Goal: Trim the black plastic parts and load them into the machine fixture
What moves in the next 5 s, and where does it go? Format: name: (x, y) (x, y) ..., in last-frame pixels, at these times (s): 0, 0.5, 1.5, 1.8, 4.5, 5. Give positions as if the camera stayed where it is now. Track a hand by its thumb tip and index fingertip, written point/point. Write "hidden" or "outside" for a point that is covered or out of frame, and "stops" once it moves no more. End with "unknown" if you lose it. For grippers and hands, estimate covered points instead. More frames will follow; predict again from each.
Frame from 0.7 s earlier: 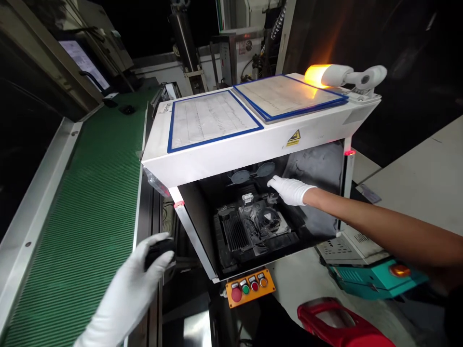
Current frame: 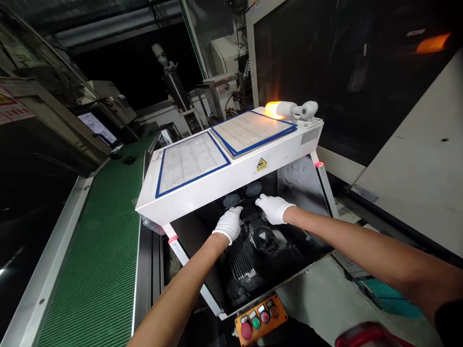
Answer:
left hand: (239, 220)/(242, 207) (244, 221)/(244, 212) (249, 225)/(246, 214) (253, 226)/(247, 214) unknown
right hand: (269, 215)/(260, 206) (269, 216)/(260, 206) (266, 219)/(261, 206) (262, 222)/(261, 204) unknown

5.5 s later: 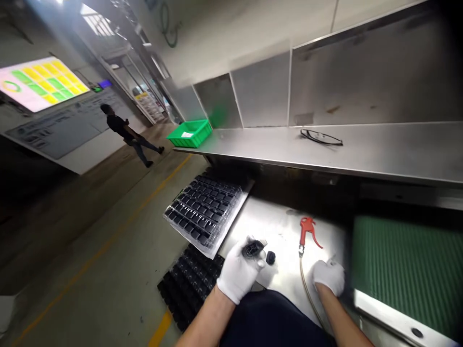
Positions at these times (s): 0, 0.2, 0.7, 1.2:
metal trimming knife: (332, 260) (331, 260) (327, 260) (304, 242)
black plastic part: (252, 249) (273, 253) (266, 259) (242, 236)
left hand: (251, 237)/(253, 242) (268, 240)/(276, 241) (264, 236)/(278, 247) (237, 216)/(250, 237)
right hand: (319, 258)/(322, 263) (320, 260)/(321, 268) (320, 261)/(323, 268) (302, 241)/(302, 248)

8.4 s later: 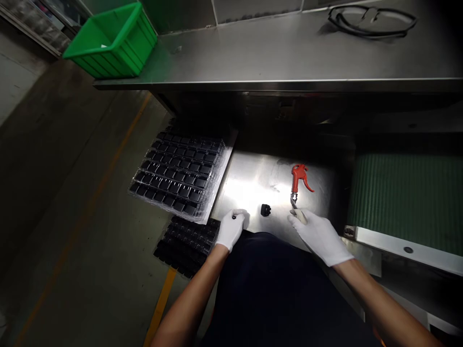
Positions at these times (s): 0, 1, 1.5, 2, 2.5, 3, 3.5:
metal trimming knife: (299, 214) (320, 226) (325, 229) (315, 238) (305, 248) (329, 245) (309, 250)
black plastic part: (234, 217) (246, 201) stops
black plastic part: (265, 210) (285, 201) (291, 200) (286, 212) (297, 221) (301, 228) (305, 231)
left hand: (243, 212)/(246, 213) (278, 195)/(280, 206) (268, 197)/(276, 217) (262, 199)/(286, 228) (275, 203)/(288, 229) (275, 212)/(294, 237) (273, 212)/(289, 238)
right hand: (293, 218)/(293, 220) (311, 226)/(309, 234) (304, 227)/(302, 212) unknown

